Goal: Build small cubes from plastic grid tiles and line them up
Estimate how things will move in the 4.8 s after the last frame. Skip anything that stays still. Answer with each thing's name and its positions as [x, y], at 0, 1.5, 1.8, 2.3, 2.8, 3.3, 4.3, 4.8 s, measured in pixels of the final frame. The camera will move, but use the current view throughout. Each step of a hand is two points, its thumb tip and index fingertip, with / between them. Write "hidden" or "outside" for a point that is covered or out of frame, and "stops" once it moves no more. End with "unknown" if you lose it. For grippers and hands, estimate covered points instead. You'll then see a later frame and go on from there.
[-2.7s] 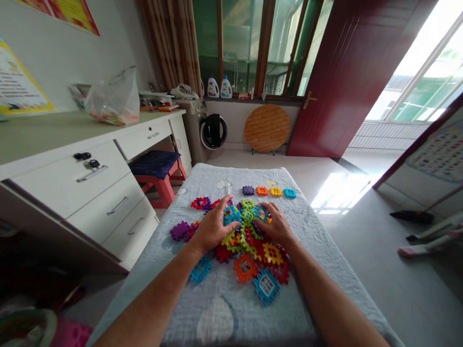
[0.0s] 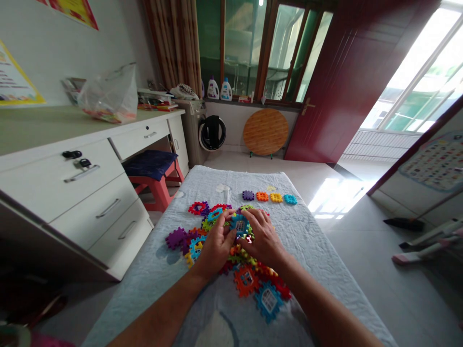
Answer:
blue grid tile: [239, 226] [288, 197] [288, 197] [290, 198] stops
blue four-pane window tile: [239, 226] [288, 198] [288, 198] [290, 199] stops
blue open-frame tile: [215, 216] [215, 216] [215, 216] [215, 216] [215, 216] [214, 214] [250, 226] [251, 227]
left hand: [237, 229]/[235, 211] [194, 209]/[193, 204] [194, 209]/[192, 204] [195, 209]/[193, 205] [211, 225]/[216, 217] [208, 212]/[211, 206] [203, 240]/[203, 235] [202, 243]/[206, 240]
right hand: [240, 238]/[239, 213] [291, 206]/[285, 192] [291, 206]/[285, 195] [292, 200]/[289, 183] [265, 221]/[258, 211] [267, 221]/[260, 215] [247, 233]/[249, 218] [250, 236]/[246, 219]

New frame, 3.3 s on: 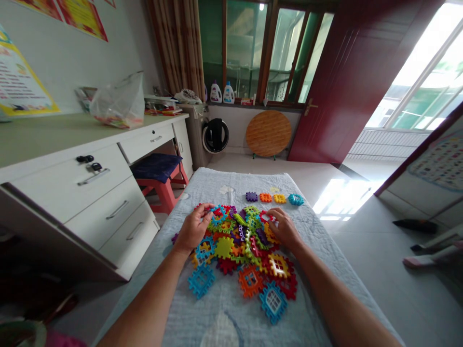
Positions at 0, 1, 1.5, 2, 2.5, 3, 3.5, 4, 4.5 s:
blue cross-window tile: [205, 249] [204, 249] [206, 250] [233, 234] [239, 237] [243, 235] [271, 208] [297, 198] [296, 199]
blue open-frame tile: [218, 215] [254, 227] [255, 228] [250, 228] [240, 237] [243, 235] [270, 207] [297, 197] [296, 198]
left hand: [213, 213]/[215, 207] [208, 240]/[207, 235] [207, 243]/[211, 240] [227, 234]/[231, 232] [241, 237]/[234, 222] [240, 235]/[234, 223] [225, 217]/[222, 214] [197, 211]/[196, 209] [199, 212]/[198, 210]
right hand: [271, 222]/[264, 215] [251, 234]/[252, 219] [253, 236]/[250, 219] [250, 238]/[245, 217] [243, 248]/[233, 225] [242, 243]/[234, 222] [268, 216]/[265, 199] [298, 202]/[296, 192] [296, 206]/[293, 191]

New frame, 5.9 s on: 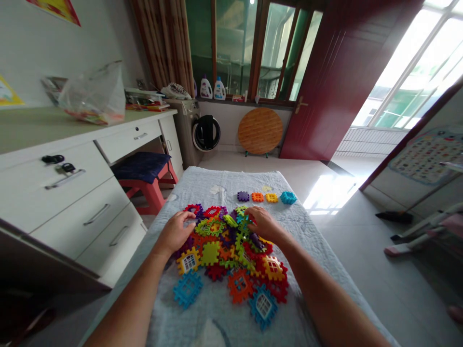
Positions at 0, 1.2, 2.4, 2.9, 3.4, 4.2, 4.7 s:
green window tile: hidden hidden [250, 238] [250, 238] [240, 231] [234, 225] [234, 224]
left hand: [194, 222]/[195, 218] [237, 214]/[237, 207] [224, 231]/[228, 221] [243, 235]/[244, 229] [245, 232]/[242, 232] [233, 219]/[231, 211] [236, 225]/[231, 212]
right hand: [251, 225]/[245, 218] [257, 217]/[252, 217] [255, 215]/[249, 208] [258, 224]/[247, 211] [256, 223]/[248, 209] [241, 234]/[233, 218] [238, 235]/[233, 215]

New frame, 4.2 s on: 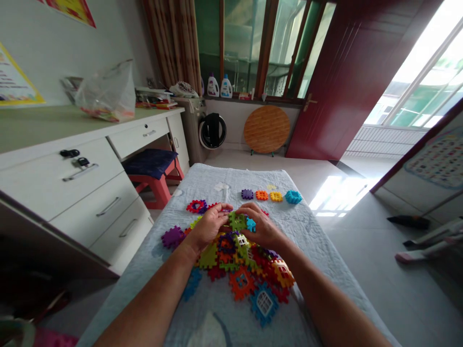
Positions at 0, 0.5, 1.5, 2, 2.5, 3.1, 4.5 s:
green window tile: [237, 222] [237, 221] [241, 219] [242, 218] [241, 218] [231, 197] [233, 192]
left hand: [236, 216]/[234, 208] [239, 221]/[234, 209] [238, 229]/[243, 209] [240, 225]/[246, 208] [239, 226]/[247, 210] [231, 205]/[231, 195] [229, 198]/[233, 190]
right hand: [244, 231]/[236, 214] [241, 232]/[236, 212] [246, 229]/[241, 211] [247, 227]/[242, 207] [246, 229]/[242, 210] [281, 208]/[280, 209] [280, 207]/[279, 207]

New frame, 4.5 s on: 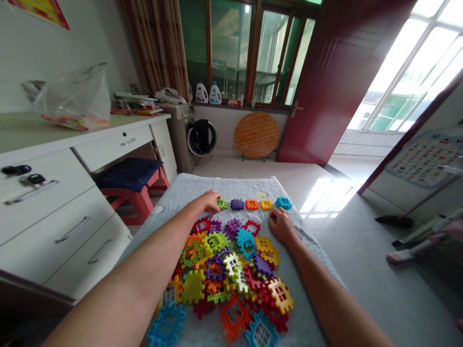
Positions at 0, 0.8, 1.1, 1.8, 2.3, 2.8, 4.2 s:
green open-frame tile: [194, 253] [194, 253] [194, 253] [194, 253] [194, 253] [194, 253] [197, 243]
left hand: [216, 211]/[221, 202] [221, 211]/[221, 204] [222, 211]/[223, 201] [176, 214]/[176, 209] [175, 217]/[173, 213] [175, 218]/[173, 214] [206, 252]/[209, 241]
right hand: [271, 219]/[270, 219] [272, 219]/[270, 219] [272, 218]/[271, 218] [272, 219]/[270, 219] [272, 219]/[270, 219] [271, 219]/[270, 219] [229, 241]/[225, 225]

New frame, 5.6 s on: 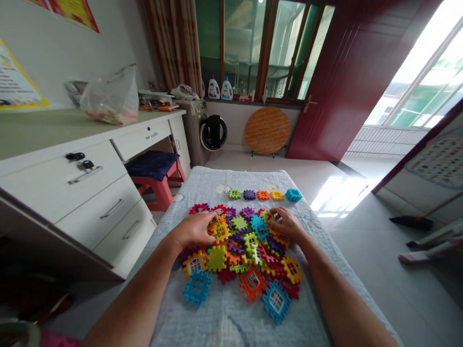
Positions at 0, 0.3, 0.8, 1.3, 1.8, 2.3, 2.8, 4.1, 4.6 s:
green grid tile: hidden hidden hidden hidden hidden hidden hidden [241, 214] [237, 191]
left hand: [213, 238]/[219, 225] [213, 221]/[217, 216] [221, 239]/[224, 224] [222, 244]/[227, 218] [222, 223]/[225, 226] [220, 223]/[225, 224] [241, 216]/[244, 216] [239, 226]/[245, 207] [232, 197]/[238, 187]

